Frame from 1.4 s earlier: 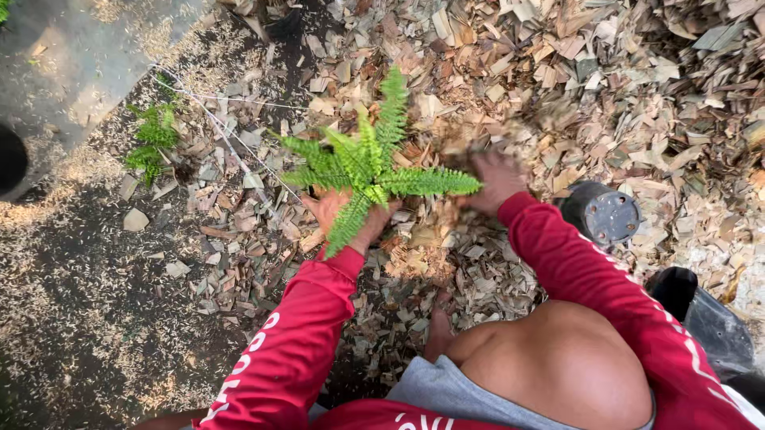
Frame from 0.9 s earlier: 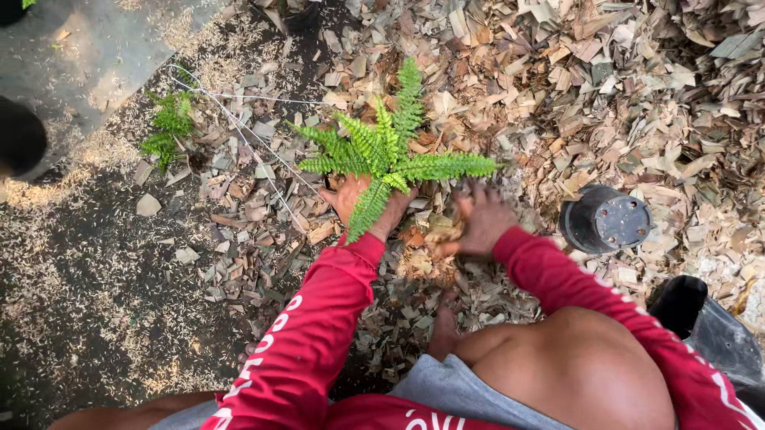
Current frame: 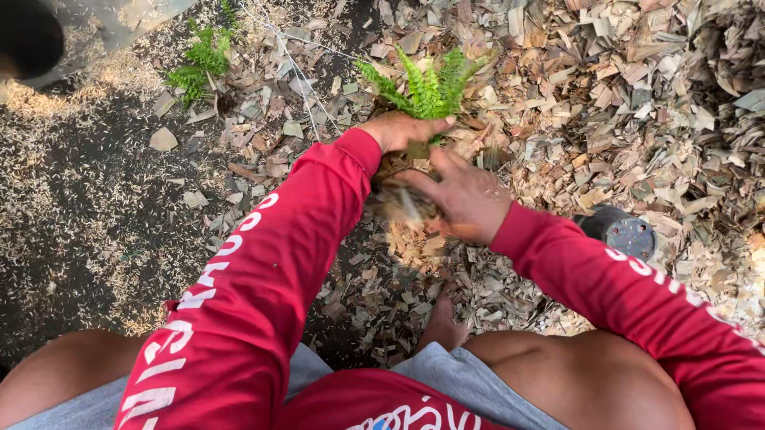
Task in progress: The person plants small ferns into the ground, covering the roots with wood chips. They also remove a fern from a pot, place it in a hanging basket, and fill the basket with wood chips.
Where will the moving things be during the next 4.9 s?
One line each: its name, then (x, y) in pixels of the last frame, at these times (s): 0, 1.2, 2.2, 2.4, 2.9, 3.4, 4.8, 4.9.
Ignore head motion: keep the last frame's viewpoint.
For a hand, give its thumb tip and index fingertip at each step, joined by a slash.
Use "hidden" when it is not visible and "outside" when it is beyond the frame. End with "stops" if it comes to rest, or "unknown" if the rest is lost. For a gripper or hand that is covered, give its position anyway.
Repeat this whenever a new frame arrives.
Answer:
fern in a black pot: (424, 131) (424, 124) (435, 168) (440, 171) (437, 165) (431, 158) stops
left hand: (454, 126)/(440, 143) (455, 126)/(431, 143) (402, 171)/(410, 107) (418, 162)/(405, 96) (422, 167)/(417, 110) (411, 155)/(413, 116) (382, 196)/(399, 151) (384, 199)/(406, 146)
right hand: (426, 227)/(405, 176) (421, 210)/(397, 191) (475, 227)/(478, 200) (478, 207)/(488, 184) (469, 142)/(456, 106) (457, 137)/(441, 95) (466, 237)/(436, 204) (458, 233)/(427, 204)

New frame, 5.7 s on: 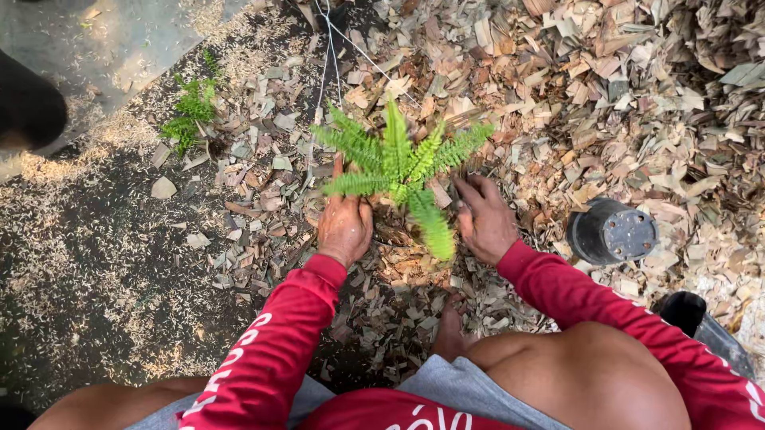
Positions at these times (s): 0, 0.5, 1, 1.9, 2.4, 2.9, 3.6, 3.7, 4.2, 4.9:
fern in a black pot: (404, 185) (403, 183) (404, 188) (400, 169) (398, 170) (394, 182) (399, 180) (397, 183) (398, 177) (398, 191)
left hand: (361, 207)/(360, 189) (379, 209)/(371, 186) (384, 210)/(376, 193) (420, 177)/(387, 189) (415, 185)/(379, 194) (414, 205)/(384, 187) (421, 213)/(406, 158) (418, 214)/(401, 164) (399, 195)/(374, 168) (385, 231)/(362, 200)
right hand: (462, 214)/(460, 186) (459, 167)/(461, 155) (442, 160)/(443, 144) (504, 190)/(490, 180) (468, 224)/(462, 198) (449, 189)/(455, 166) (423, 169)/(409, 139) (431, 165)/(425, 140) (449, 179)/(436, 158) (472, 249)/(471, 228)

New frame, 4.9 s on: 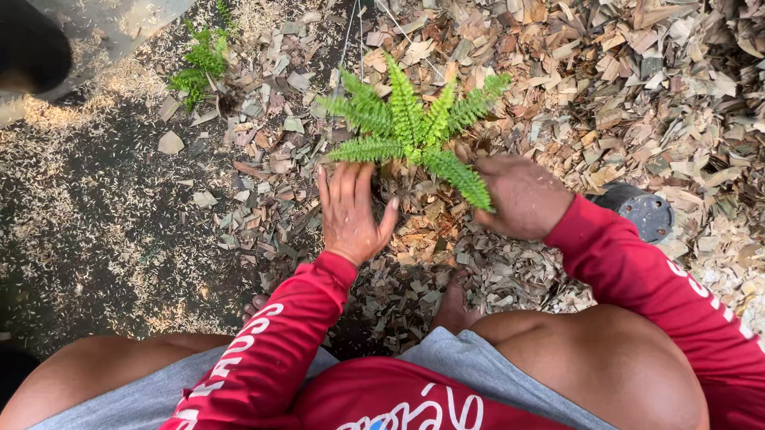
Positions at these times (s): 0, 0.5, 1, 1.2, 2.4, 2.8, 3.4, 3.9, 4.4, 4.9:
fern in a black pot: (414, 153) (414, 153) (414, 153) (414, 153) (414, 153) (412, 162) (416, 118) (409, 106) stops
thin wire hanger: (365, 33) (365, 33) (365, 33) (365, 33) (460, 119) (447, 186) (441, 118) (406, 73) (410, 48) (406, 49)
left hand: (396, 199)/(373, 167) (397, 208)/(375, 186) (381, 195)/(362, 166) (356, 186)/(340, 162) (449, 264)/(440, 250) (429, 232)/(434, 219) (423, 170)/(429, 163) (423, 146)/(430, 133) (423, 147)/(435, 130) (423, 147)/(436, 130)
right hand: (483, 222)/(484, 200) (474, 177)/(477, 162) (464, 170)/(465, 145) (494, 144)/(489, 130) (508, 222)/(497, 230) (488, 312)/(472, 304) (464, 227)/(480, 219) (451, 175)/(457, 169) (454, 139)/(461, 130) (451, 141)/(454, 137)

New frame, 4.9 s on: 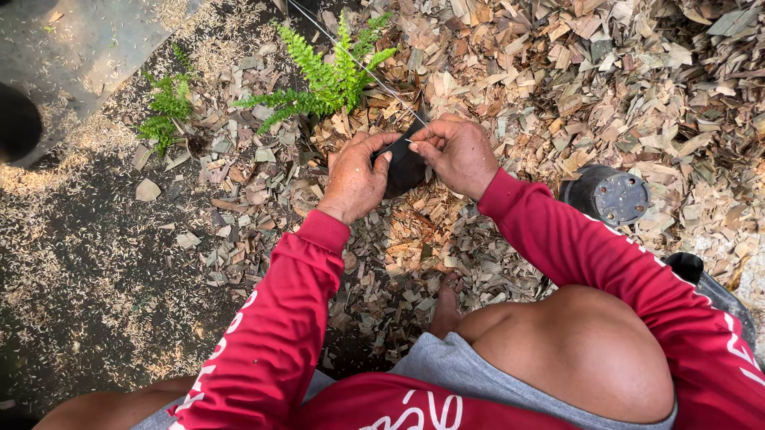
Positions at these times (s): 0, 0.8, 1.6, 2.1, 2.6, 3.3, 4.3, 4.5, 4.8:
fern in a black pot: (361, 125) (365, 129) (363, 127) (361, 127) (358, 128) (354, 131) (357, 148) (360, 148) (377, 161)
thin wire hanger: (359, 62) (361, 69) (350, 70) (350, 62) (346, 63) (341, 66) (350, 86) (354, 88) hidden
left hand: (387, 158)/(398, 139) (400, 166)/(404, 152) (401, 172)/(404, 160) (402, 173)/(407, 158) (402, 174)/(407, 160) (406, 173)/(410, 160) (408, 168)/(407, 163) (411, 176)/(411, 169) (434, 201)/(434, 184)
right hand: (414, 149)/(417, 144) (420, 151)/(423, 149) (420, 157)/(422, 156) (421, 158)/(421, 157) (421, 163)/(412, 149) (418, 166)/(413, 139) (424, 182)/(421, 178) (426, 184)/(425, 178) (439, 192)/(443, 187)

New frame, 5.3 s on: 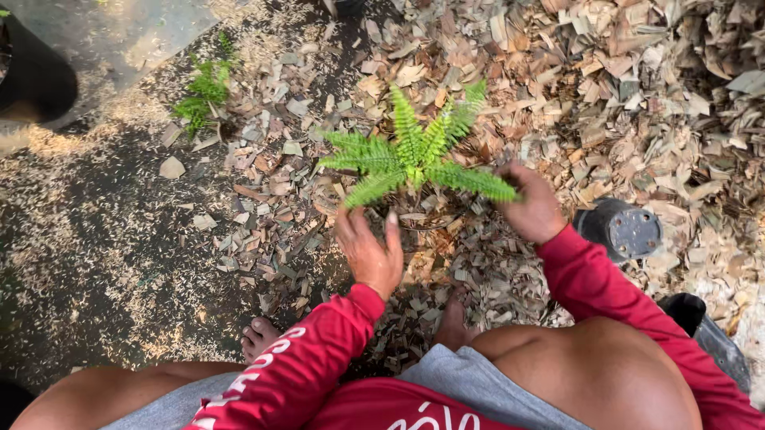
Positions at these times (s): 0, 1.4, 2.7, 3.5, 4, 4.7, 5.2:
fern in a black pot: (415, 177) (352, 127) hidden hidden hidden hidden hidden
small black plastic pot: (619, 232) (619, 232) (634, 214) (392, 209) (391, 190) (418, 163) (369, 201)
left hand: (389, 215)/(365, 198) (314, 178)/(301, 165) (182, 32)/(143, 6) (362, 213)/(355, 200) (357, 196)/(353, 188) (248, 136)/(283, 147) (332, 188)/(336, 203)
right hand: (484, 185)/(484, 182) (493, 148)/(478, 139) (621, 214)/(682, 194) (426, 93)/(435, 40) (456, 246)/(437, 187) (448, 134)/(430, 145) (407, 222)/(408, 210)

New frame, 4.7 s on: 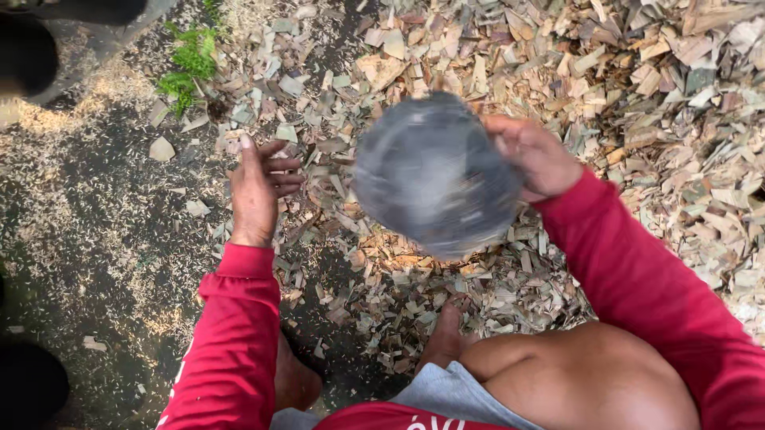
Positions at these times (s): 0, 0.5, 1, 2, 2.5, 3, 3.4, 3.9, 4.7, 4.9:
small black plastic pot: (436, 176) (380, 203) (385, 237) (422, 162) (417, 156) (419, 167) stops
left hand: (245, 137)/(287, 141) (341, 187)/(347, 199) (372, 250)/(360, 198) (389, 185)/(379, 153) (393, 188)/(374, 151) (402, 195)/(393, 149) (429, 225)/(419, 175) (423, 224)/(409, 187) (419, 229)/(406, 169) (417, 207)/(390, 148)
right hand: (473, 138)/(452, 148) (422, 225)/(424, 212) (445, 293)/(422, 292) (531, 199)/(504, 152) (452, 156)/(454, 131) (453, 169)/(445, 155) (463, 253)/(451, 200) (509, 148)/(499, 142) (444, 188)/(449, 171) (446, 172)/(448, 112)

